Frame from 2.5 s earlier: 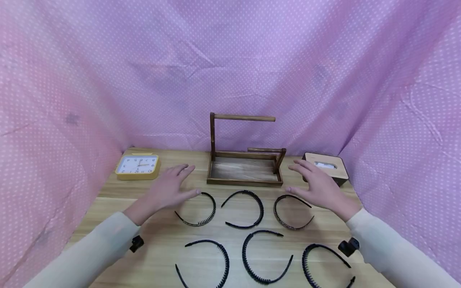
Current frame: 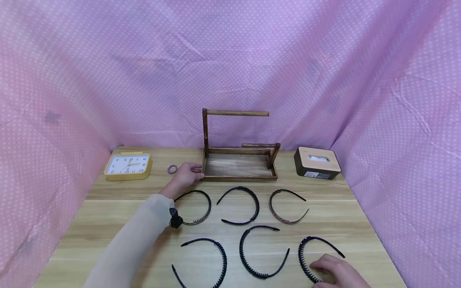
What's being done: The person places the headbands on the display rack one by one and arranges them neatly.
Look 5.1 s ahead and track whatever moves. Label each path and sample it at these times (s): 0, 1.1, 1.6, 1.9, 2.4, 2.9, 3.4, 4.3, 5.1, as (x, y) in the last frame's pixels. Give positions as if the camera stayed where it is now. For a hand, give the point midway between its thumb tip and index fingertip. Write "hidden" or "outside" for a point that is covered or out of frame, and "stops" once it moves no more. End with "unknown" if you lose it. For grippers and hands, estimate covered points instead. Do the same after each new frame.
black toothed headband: (318, 258) (320, 240) (310, 190) (298, 151) (283, 119) (257, 118) (230, 120) (215, 122) (216, 122)
right hand: (311, 280) (313, 260) (317, 202) (304, 161) (284, 124) (258, 120) (228, 122) (213, 125) (238, 136)

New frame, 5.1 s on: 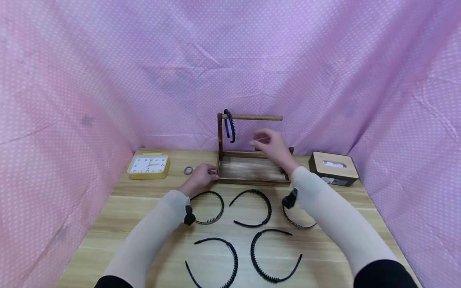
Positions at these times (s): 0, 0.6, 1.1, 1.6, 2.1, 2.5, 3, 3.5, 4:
thin headband with pinkish beaded teeth: (297, 214) (297, 214) (297, 214) (302, 213) (302, 212) (302, 211) (304, 200) (309, 173) (303, 133)
right hand: (251, 139) (295, 197) (297, 224) (293, 228) (291, 229) (292, 227) (304, 210) (314, 179) (310, 140)

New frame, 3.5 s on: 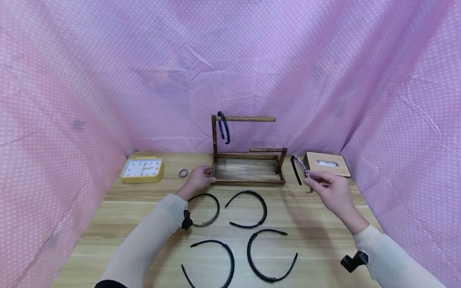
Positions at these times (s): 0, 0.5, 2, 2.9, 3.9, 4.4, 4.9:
thin headband with pinkish beaded teeth: (301, 171) (295, 133) (240, 126) (231, 128) stops
right hand: (307, 177) (302, 140) (241, 129) (234, 130) (251, 149) (264, 207) (265, 253)

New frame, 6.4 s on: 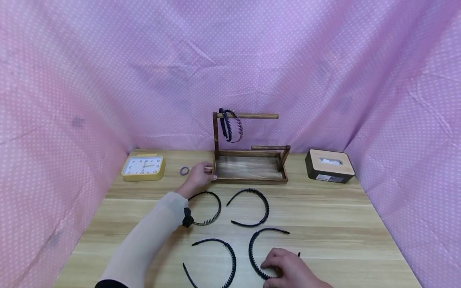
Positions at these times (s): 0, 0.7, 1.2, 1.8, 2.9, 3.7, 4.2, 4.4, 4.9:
large black toothed headband: (269, 254) (270, 247) (276, 229) (285, 216) (299, 137) (279, 120) (260, 122) (252, 123) (247, 125)
right hand: (261, 281) (264, 274) (277, 246) (290, 213) (305, 144) (282, 125) (262, 126) (255, 126) (250, 127)

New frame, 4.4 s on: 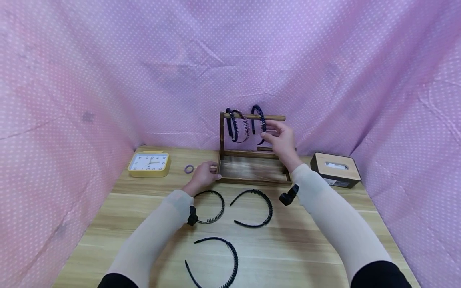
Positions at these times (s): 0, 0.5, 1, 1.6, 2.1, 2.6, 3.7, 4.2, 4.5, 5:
left hand: (217, 171) (218, 171) (218, 172) (217, 170) (217, 170) (217, 171) (215, 174) (213, 201) (213, 213) (214, 223)
right hand: (262, 127) (256, 128) (257, 130) (269, 131) (295, 150) (293, 175) (289, 178) stops

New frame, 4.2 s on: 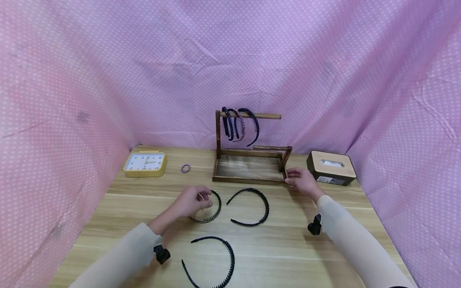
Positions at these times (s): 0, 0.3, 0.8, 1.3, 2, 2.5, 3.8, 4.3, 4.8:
thin headband with pale beaded teeth: (205, 206) (205, 206) (205, 206) (205, 204) (208, 196) (233, 178) (267, 155) (281, 158) (282, 157)
left hand: (210, 201) (210, 213) (211, 223) (210, 222) (209, 215) (229, 194) (265, 167) (280, 168) (282, 167)

